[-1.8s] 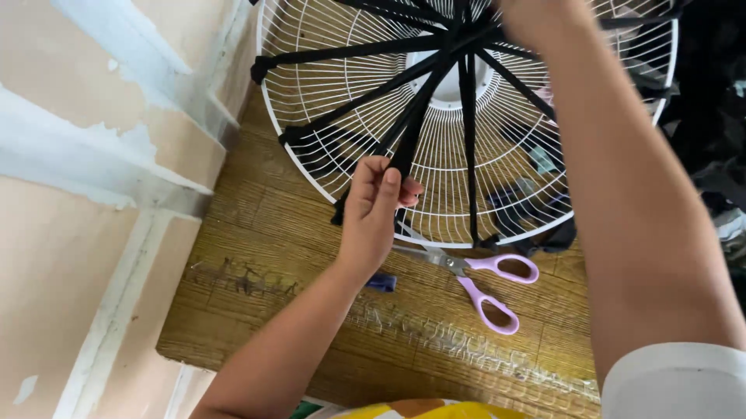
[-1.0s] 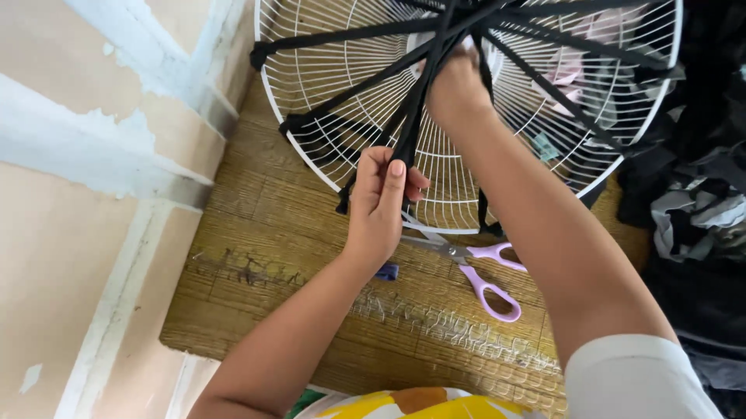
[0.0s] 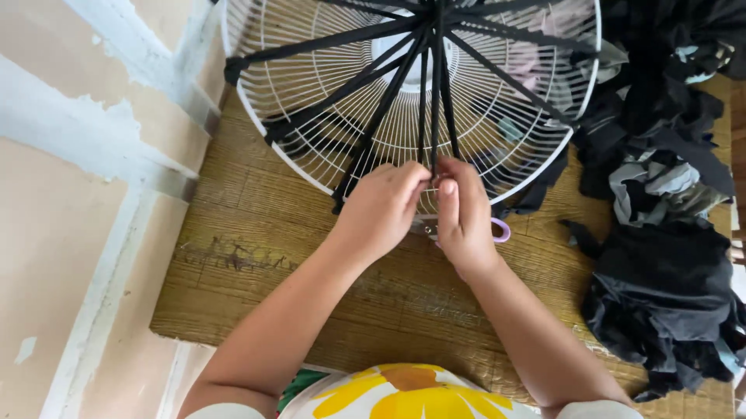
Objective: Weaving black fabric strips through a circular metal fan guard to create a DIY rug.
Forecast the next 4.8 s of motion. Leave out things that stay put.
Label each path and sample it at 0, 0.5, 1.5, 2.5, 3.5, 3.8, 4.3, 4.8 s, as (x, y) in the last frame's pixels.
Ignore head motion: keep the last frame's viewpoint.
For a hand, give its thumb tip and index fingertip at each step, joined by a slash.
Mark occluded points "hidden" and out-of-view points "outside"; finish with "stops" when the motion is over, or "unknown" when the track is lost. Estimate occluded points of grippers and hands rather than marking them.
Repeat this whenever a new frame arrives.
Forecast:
black fabric strip: (429, 122) (435, 123) (422, 114) (418, 114) (438, 116) (435, 117) (410, 143) (413, 147)
left hand: (422, 188)/(419, 183) (429, 202)/(429, 189) (396, 46)/outside outside (395, 94)/(395, 59) (411, 123)/(411, 126) (418, 173)/(413, 187) (419, 206)/(426, 204)
right hand: (444, 183)/(439, 174) (436, 172)/(431, 184) (419, 177)/(436, 195) (420, 181)/(434, 196) (457, 186)/(459, 209) (434, 182)/(449, 205) (438, 220)/(438, 207) (424, 248)/(416, 224)

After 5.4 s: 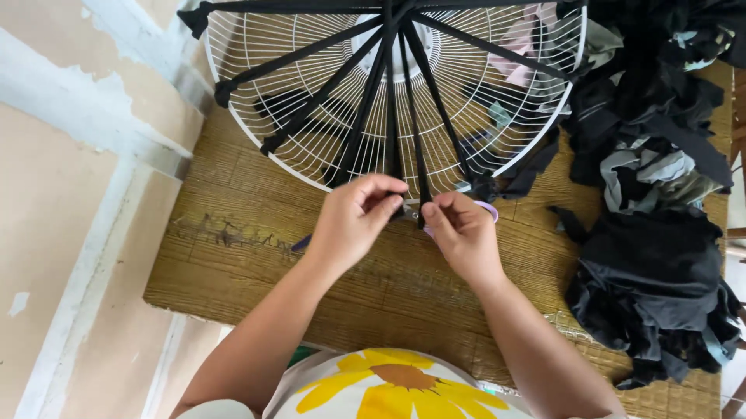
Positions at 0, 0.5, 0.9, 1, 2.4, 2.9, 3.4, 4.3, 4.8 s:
left hand: (400, 200)/(401, 187) (409, 214)/(413, 198) (407, 218)/(413, 194) (405, 219)/(411, 193) unknown
right hand: (428, 208)/(429, 210) (410, 226)/(406, 221) (412, 221)/(403, 216) (414, 218)/(404, 212) (413, 213)/(411, 217) (427, 208)/(424, 211) (412, 214)/(417, 218) (408, 221)/(417, 219) (404, 218)/(415, 217)

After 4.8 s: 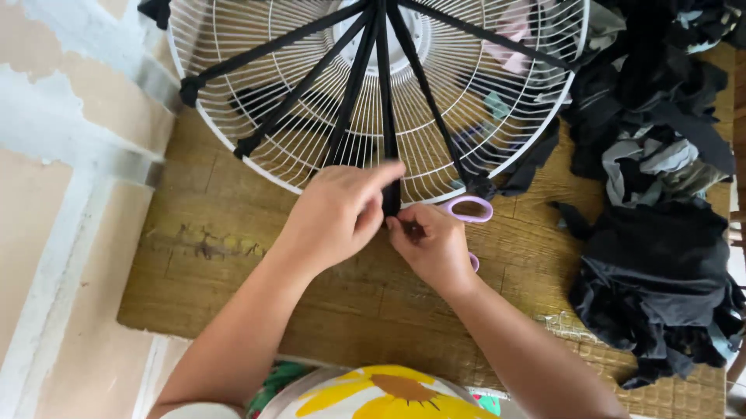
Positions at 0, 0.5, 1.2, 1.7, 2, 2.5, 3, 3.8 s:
white round wire fan guard: (380, 58) (380, 58) (380, 58) (380, 58) (380, 58) (345, 84) (345, 76) (378, 72)
black fabric strip: (388, 116) (389, 137) (381, 127) (376, 134) (378, 128) (361, 121) (367, 117) (369, 117)
left hand: (374, 203)/(392, 158) (407, 59)/(392, 33) (367, 92)/(371, 81) (364, 234)/(390, 206) (372, 231)/(388, 213) (367, 216)/(361, 207) (363, 210)/(364, 200) (361, 204)/(350, 170)
right hand: (389, 224)/(400, 222) (385, 229)/(397, 230) (382, 230)/(394, 231) (381, 232)/(389, 228) (383, 233)/(392, 226) (427, 225)/(427, 214) (391, 197)/(386, 194) (370, 192)/(375, 197)

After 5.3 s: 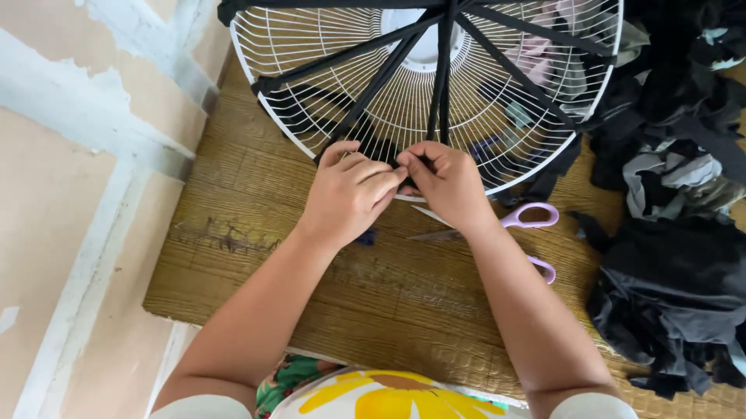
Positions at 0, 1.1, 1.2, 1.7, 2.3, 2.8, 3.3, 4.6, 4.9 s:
white round wire fan guard: (424, 58) (424, 58) (424, 58) (424, 58) (424, 58) (424, 58) (424, 58) (423, 63) (397, 51)
black fabric strip: (436, 105) (412, 108) (410, 108) (410, 113) (408, 116) (416, 98) (428, 93) (367, 125) (367, 125)
left hand: (398, 185)/(399, 180) (393, 194)/(383, 189) (391, 190)/(385, 185) (393, 187)/(386, 185) (389, 181)/(385, 180) (391, 181)/(384, 181) (406, 163)/(419, 116) (445, 190)/(466, 148) (430, 179)/(454, 157)
right hand: (405, 158)/(402, 161) (403, 188)/(407, 181) (401, 191)/(409, 182) (403, 190)/(414, 193) (402, 186)/(413, 184) (397, 190)/(411, 179) (403, 197)/(413, 188) (522, 129)/(523, 127) (540, 179)/(551, 156)

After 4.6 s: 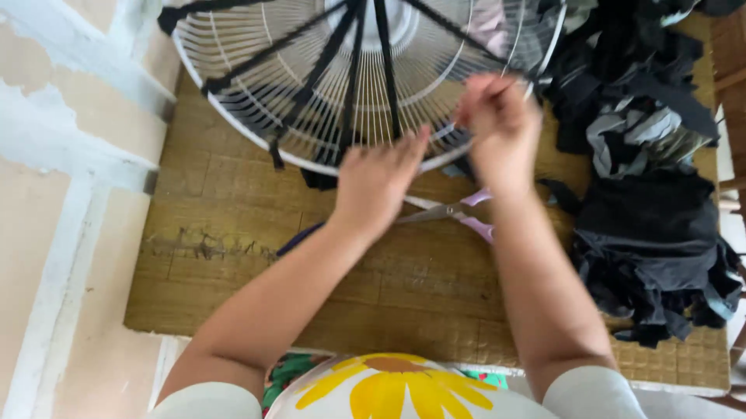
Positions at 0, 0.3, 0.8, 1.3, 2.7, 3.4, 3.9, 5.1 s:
white round wire fan guard: (368, 44) (342, 35) (344, 52) stops
black fabric strip: hidden (488, 136) (442, 150) (386, 171) (363, 178) (426, 110) (443, 168) (437, 210)
left hand: (410, 168)/(422, 123) (393, 158)/(413, 134) (422, 190)/(424, 158) (379, 146)/(362, 143) (305, 174)/(310, 125) (330, 127)/(350, 128) (422, 195)/(426, 163) (427, 208)/(422, 200)
right hand: (473, 98)/(473, 96) (500, 146)/(507, 123) (467, 141)/(472, 129) (399, 213)/(414, 177) (420, 174)/(413, 162) (531, 90)/(533, 84) (481, 142)/(482, 135) (452, 147)/(440, 121)

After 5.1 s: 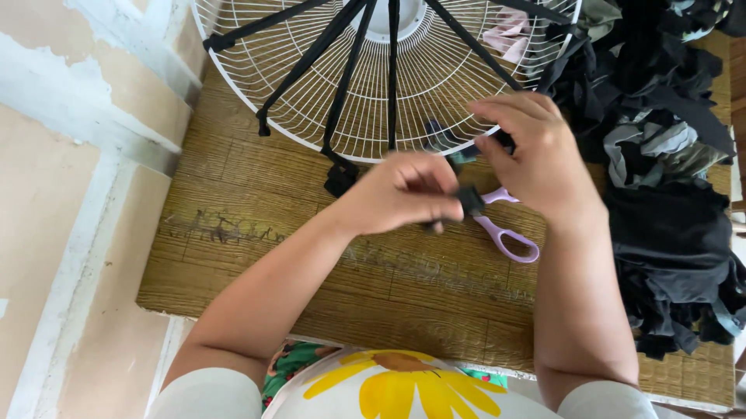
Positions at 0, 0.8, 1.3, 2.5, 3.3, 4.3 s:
white round wire fan guard: (386, 37) (381, 43) (421, 30) (418, 36) (429, 42) (429, 42)
black fabric strip: (464, 203) (429, 202) (405, 189) (401, 190) (412, 156) (415, 161)
left hand: (454, 199)/(449, 191) (425, 171)/(428, 166) (414, 154)/(418, 146) (388, 153)/(375, 159) (395, 178)/(387, 181) (389, 170)/(381, 157)
right hand: (482, 140)/(474, 112) (435, 165)/(448, 158) (429, 149)/(441, 139) (405, 152)/(404, 143) (455, 114)/(453, 121) (441, 167)/(449, 163)

